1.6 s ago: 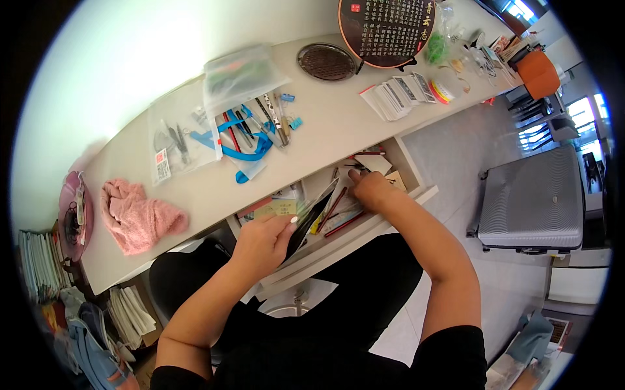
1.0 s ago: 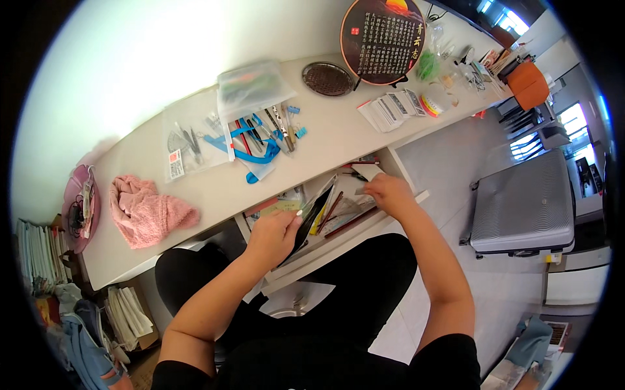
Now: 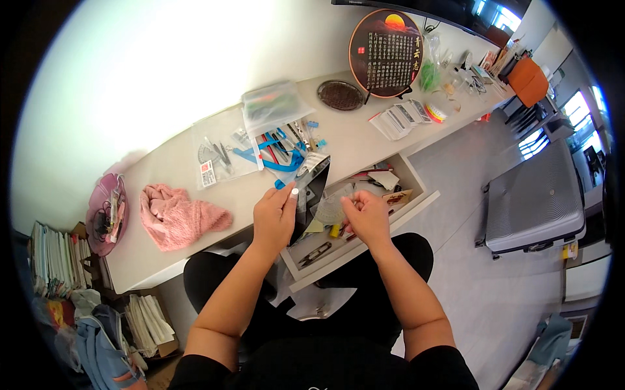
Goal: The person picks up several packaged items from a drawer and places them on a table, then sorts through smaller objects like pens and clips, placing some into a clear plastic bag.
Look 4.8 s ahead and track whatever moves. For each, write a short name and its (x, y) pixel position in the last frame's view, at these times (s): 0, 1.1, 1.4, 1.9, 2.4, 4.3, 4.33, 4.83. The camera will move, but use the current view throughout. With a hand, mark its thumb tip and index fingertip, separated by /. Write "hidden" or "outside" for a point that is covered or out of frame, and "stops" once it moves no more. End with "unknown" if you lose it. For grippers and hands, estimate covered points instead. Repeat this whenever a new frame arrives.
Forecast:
striped plastic ruler-set pouch: (310, 197) (331, 206) (330, 207) (323, 205) (285, 186) stops
clear protractor: hidden hidden hidden (355, 230) (365, 182) (296, 176) stops
left hand: (292, 196)/(294, 186) (316, 211)/(319, 197) (317, 211)/(319, 199) (311, 207)/(313, 196) (273, 187)/(273, 176) (265, 190)/(262, 175) (265, 190)/(261, 175) (273, 195)/(267, 175)
right hand: (343, 200)/(347, 206) (362, 218)/(361, 203) (359, 229)/(361, 216) (362, 229)/(361, 223) (374, 187)/(373, 184) (298, 181)/(310, 178) (297, 181)/(310, 179) (297, 176)/(308, 176)

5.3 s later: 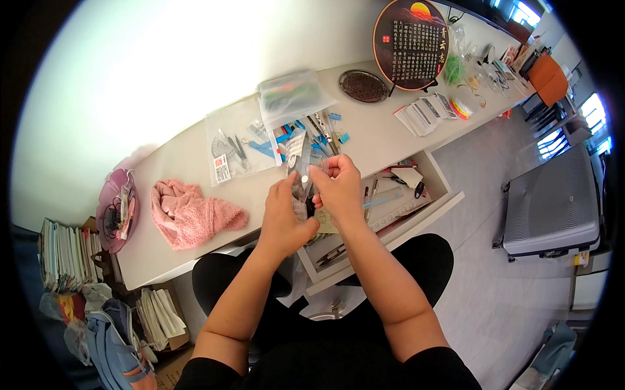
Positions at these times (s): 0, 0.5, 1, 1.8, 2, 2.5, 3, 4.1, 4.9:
left hand: (307, 215)/(294, 173) (290, 209)/(280, 174) (293, 208)/(283, 174) (293, 205)/(284, 173) (293, 201)/(282, 172) (302, 202)/(284, 168) (293, 197)/(280, 169) (290, 197)/(279, 167) (291, 191)/(287, 174)
right hand: (311, 168)/(323, 168) (320, 175)/(331, 176) (319, 174)/(330, 173) (307, 179)/(318, 176) (308, 175)/(318, 170) (304, 176)/(318, 160) (308, 190)/(308, 165) (299, 175)/(302, 175) (338, 168)/(337, 162)

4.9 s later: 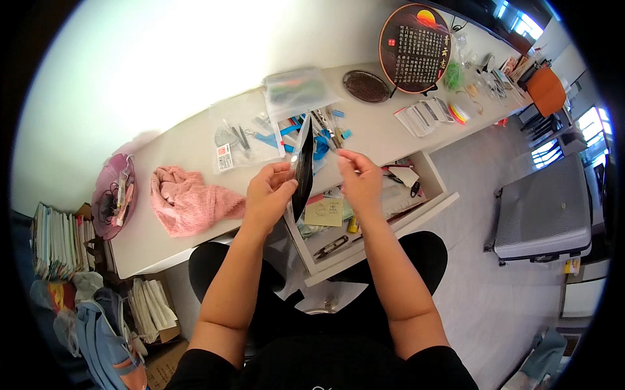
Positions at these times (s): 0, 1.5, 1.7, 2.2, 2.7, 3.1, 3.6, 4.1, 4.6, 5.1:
striped plastic ruler-set pouch: (303, 166) (347, 184) (354, 191) (350, 193) (349, 187) (348, 186) (306, 179) (303, 182) stops
clear straight ruler with blue print: hidden (365, 176) (370, 192) (367, 208) (353, 193) (350, 191) (328, 183) (318, 175) (316, 182) (317, 181)
left hand: (295, 182)/(290, 166) (337, 201)/(340, 198) (342, 207)/(344, 203) (336, 201)/(338, 197) (337, 201)/(339, 198) (337, 200)/(341, 195) (308, 185)/(306, 179) (284, 180)/(284, 171) (280, 178)/(283, 170) (284, 179)/(280, 167)
right hand: (340, 163)/(339, 157) (351, 204)/(370, 176) (353, 220)/(380, 189) (370, 222)/(385, 180) (351, 200)/(367, 166) (351, 199)/(364, 167) (346, 193)/(352, 170) (314, 189)/(328, 168) (308, 196)/(323, 175) (308, 198)/(322, 176)

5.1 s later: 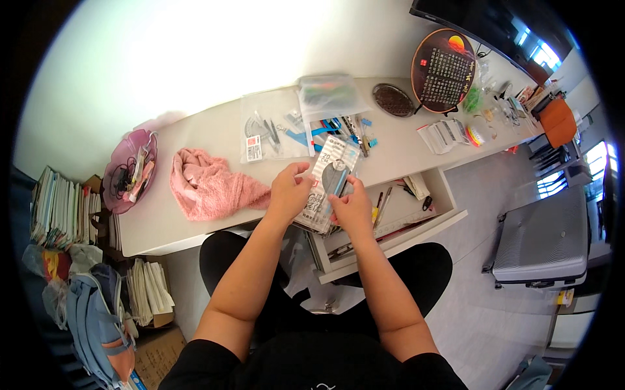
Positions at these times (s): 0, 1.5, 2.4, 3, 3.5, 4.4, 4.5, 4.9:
striped plastic ruler-set pouch: (325, 183) (327, 172) (325, 166) (328, 167) (313, 155) (329, 166) stops
clear straight ruler with blue print: (340, 183) (403, 130) (360, 151) (352, 169) (337, 190) (346, 173) stops
left hand: (310, 177)/(306, 165) (315, 164)/(330, 162) (309, 164)/(322, 160) (312, 161)/(323, 161) (292, 159)/(304, 150) (318, 168)/(324, 164) (327, 173)/(325, 166) (330, 174)/(323, 164)
right hand: (331, 198)/(345, 180) (372, 159)/(386, 151) (353, 191)/(356, 180) (359, 185)/(359, 176) (352, 240)/(357, 230) (357, 195)/(359, 197) (358, 191)/(360, 194) (354, 191)/(354, 195)

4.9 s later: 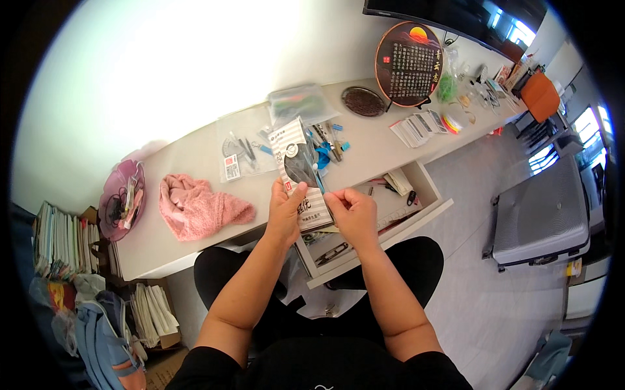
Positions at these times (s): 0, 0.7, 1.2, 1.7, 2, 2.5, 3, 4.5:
striped plastic ruler-set pouch: (301, 175) (307, 177) (318, 182) (338, 196) (335, 205) (369, 223) (356, 212) (331, 183)
left hand: (303, 183)/(296, 174) (308, 187)/(300, 173) (320, 195)/(312, 177) (336, 209)/(327, 184) (356, 230)/(337, 183) (370, 218)/(361, 214) (346, 199)/(347, 199) (328, 195)/(312, 170)
right hand: (328, 196)/(329, 199) (329, 218)/(321, 210) (335, 209)/(328, 192) (365, 173)/(356, 169) (345, 179)/(340, 178) (372, 220)/(368, 217) (384, 209)/(383, 206) (337, 190)/(347, 191)

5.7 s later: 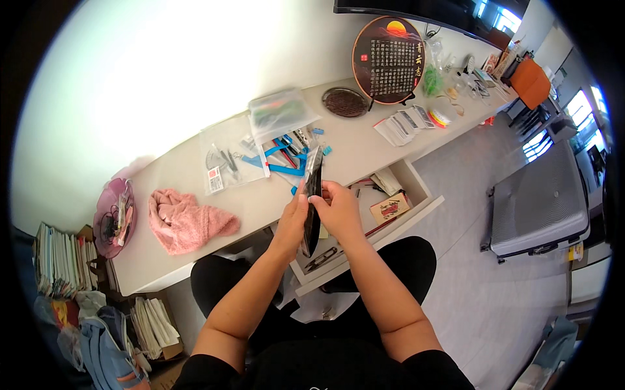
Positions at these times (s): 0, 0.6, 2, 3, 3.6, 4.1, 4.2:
striped plastic ruler-set pouch: (312, 200) (314, 197) (185, 187) (288, 182) (291, 197) (292, 181) (287, 187)
clear zip bag with QR label: (232, 157) (232, 157) (232, 154) (225, 170) stops
left hand: (303, 193)/(308, 182) (331, 224)/(309, 181) (171, 190)/(192, 187) (288, 204)/(272, 176) (286, 202)/(290, 186) (274, 209)/(270, 190) (263, 202)/(266, 188)
right hand: (311, 199)/(316, 184) (315, 193)/(318, 187) (224, 172)/(233, 154) (286, 168)/(297, 162) (295, 174)/(299, 182) (306, 166)/(305, 172) (311, 171)/(322, 165)

